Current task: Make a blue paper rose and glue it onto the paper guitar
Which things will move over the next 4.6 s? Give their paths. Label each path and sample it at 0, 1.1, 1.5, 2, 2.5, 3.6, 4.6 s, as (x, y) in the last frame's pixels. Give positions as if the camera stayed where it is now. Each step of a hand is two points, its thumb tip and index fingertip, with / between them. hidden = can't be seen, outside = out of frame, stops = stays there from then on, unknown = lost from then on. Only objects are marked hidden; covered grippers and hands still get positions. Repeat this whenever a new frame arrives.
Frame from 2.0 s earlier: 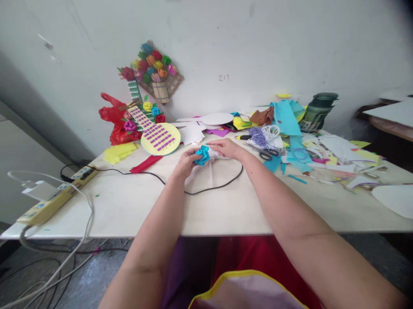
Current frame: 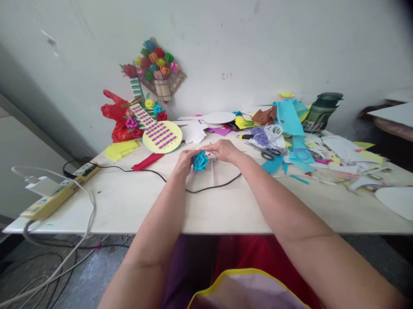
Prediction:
thin wooden skewer: (206, 150) (218, 150) (219, 149) (213, 149) (212, 150) hidden (211, 147)

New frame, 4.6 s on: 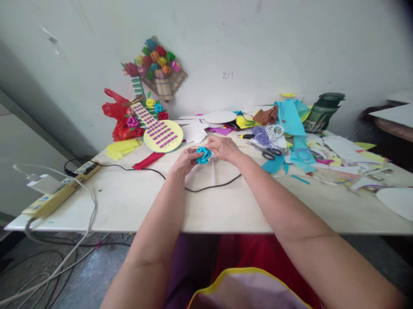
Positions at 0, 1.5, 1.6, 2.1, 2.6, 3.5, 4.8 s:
blue paper rose: (203, 155) (204, 154) (204, 155) (201, 153) (194, 149) (195, 150) (199, 151)
thin wooden skewer: (212, 146) (213, 145) (213, 145) (210, 142) (206, 136) (204, 139) (204, 140)
white hot glue gun: (215, 159) (215, 159) (215, 159) (215, 159) (215, 155) (226, 135) (221, 135)
left hand: (205, 154)/(206, 149) (202, 151)/(203, 144) (200, 148)/(203, 145) (197, 144)/(197, 148) (188, 140)/(190, 144) (191, 141)/(194, 145) (195, 141)/(197, 147)
right hand: (208, 149)/(203, 149) (208, 146)/(204, 146) (207, 147)/(205, 147) (211, 145)/(209, 145) (224, 158)/(222, 150) (225, 146)/(231, 148) (218, 147)/(224, 147)

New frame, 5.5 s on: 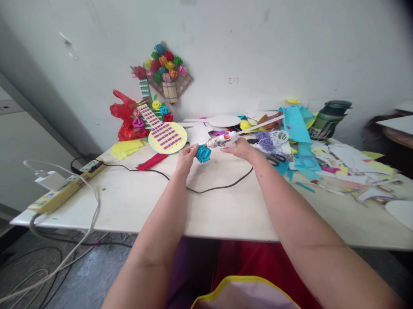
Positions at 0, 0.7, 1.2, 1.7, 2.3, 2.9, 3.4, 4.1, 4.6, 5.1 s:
blue paper rose: (203, 154) (201, 152) (193, 149) (198, 153) (206, 159) (206, 161) (206, 162) (205, 159) (200, 154) (199, 153)
thin wooden skewer: (208, 143) (208, 142) (206, 133) (214, 138) (217, 149) (217, 153) (216, 153) (217, 152) (242, 150) (259, 155)
white hot glue gun: (225, 139) (231, 137) (226, 150) (223, 154) (219, 163) stops
left hand: (199, 144)/(201, 150) (198, 145)/(199, 145) (188, 143)/(189, 143) (194, 147)/(195, 147) (204, 152)/(204, 153) (205, 154)/(207, 154) (204, 153)/(206, 155) (206, 159)/(204, 151) (200, 154)/(199, 147) (198, 152)/(197, 145)
right hand: (221, 150)/(223, 145) (227, 148)/(232, 148) (227, 154)/(227, 147) (227, 151)/(228, 151) (213, 153)/(208, 149) (214, 156)/(206, 153) (214, 155)/(207, 155) (214, 154)/(206, 152) (226, 148)/(225, 149) (242, 151)/(240, 151)

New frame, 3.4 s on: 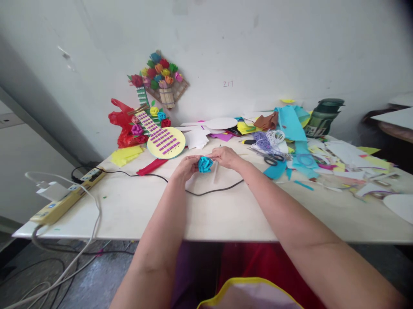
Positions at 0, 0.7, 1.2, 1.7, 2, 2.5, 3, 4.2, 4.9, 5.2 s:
blue paper rose: (205, 165) (204, 162) (198, 158) (197, 156) (198, 156) (200, 157) (204, 155) (200, 160) (198, 162) (198, 162)
thin wooden skewer: (214, 156) (214, 155) (239, 151) (256, 155) (262, 160) (251, 158) stops
left hand: (202, 157)/(205, 158) (204, 163)/(203, 154) (198, 158)/(197, 151) (196, 156)/(195, 149) (197, 156)/(195, 149) (199, 156)/(197, 149) (204, 157)/(201, 149) (193, 149)/(200, 150) (198, 150)/(206, 149) (201, 152)/(208, 149)
right hand: (213, 158)/(205, 158) (212, 157)/(204, 155) (224, 150)/(223, 151) (240, 152)/(238, 153) (242, 150)/(240, 149) (209, 149)/(211, 150) (205, 159)/(205, 159) (202, 161)/(201, 161) (200, 164)/(201, 164) (201, 164)/(200, 164)

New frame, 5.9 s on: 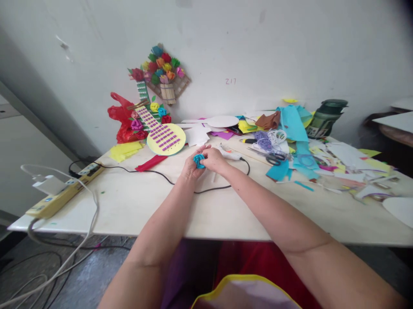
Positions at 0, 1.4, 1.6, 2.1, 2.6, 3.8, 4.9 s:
blue paper rose: (199, 160) (210, 154) (209, 154) (207, 152) stops
left hand: (202, 152)/(205, 146) (213, 162)/(208, 143) (215, 164)/(207, 140) (214, 160)/(208, 143) (215, 161)/(209, 144) (206, 153)/(205, 154) (204, 152)/(203, 152)
right hand: (202, 162)/(201, 163) (209, 149)/(210, 152) (207, 149)/(210, 153) (211, 146)/(209, 152) (209, 153)/(210, 154) (211, 152)/(212, 151) (213, 149)/(212, 151)

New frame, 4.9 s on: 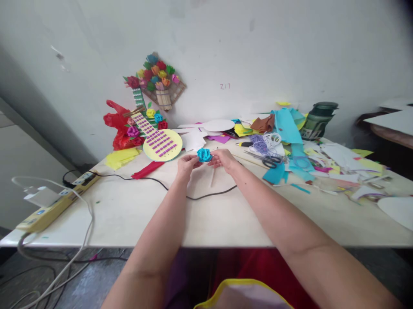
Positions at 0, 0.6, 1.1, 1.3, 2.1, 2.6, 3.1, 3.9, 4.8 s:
blue paper rose: (205, 155) (207, 157) (205, 158) (202, 160) (199, 156) (205, 148) (208, 149) (200, 153) (217, 146)
yellow paper guitar with purple weave: (157, 141) (157, 141) (157, 141) (156, 141) (159, 131) (187, 129) (174, 147) (183, 143) (194, 144)
left hand: (200, 157)/(199, 158) (188, 151)/(188, 152) unknown
right hand: (210, 154)/(208, 156) (208, 158)/(208, 158) (205, 159)/(205, 159) (203, 160)/(202, 160) (199, 157)/(199, 156) (206, 148)/(206, 147) (209, 150)/(208, 148) (200, 153)/(201, 153) (218, 147)/(217, 145)

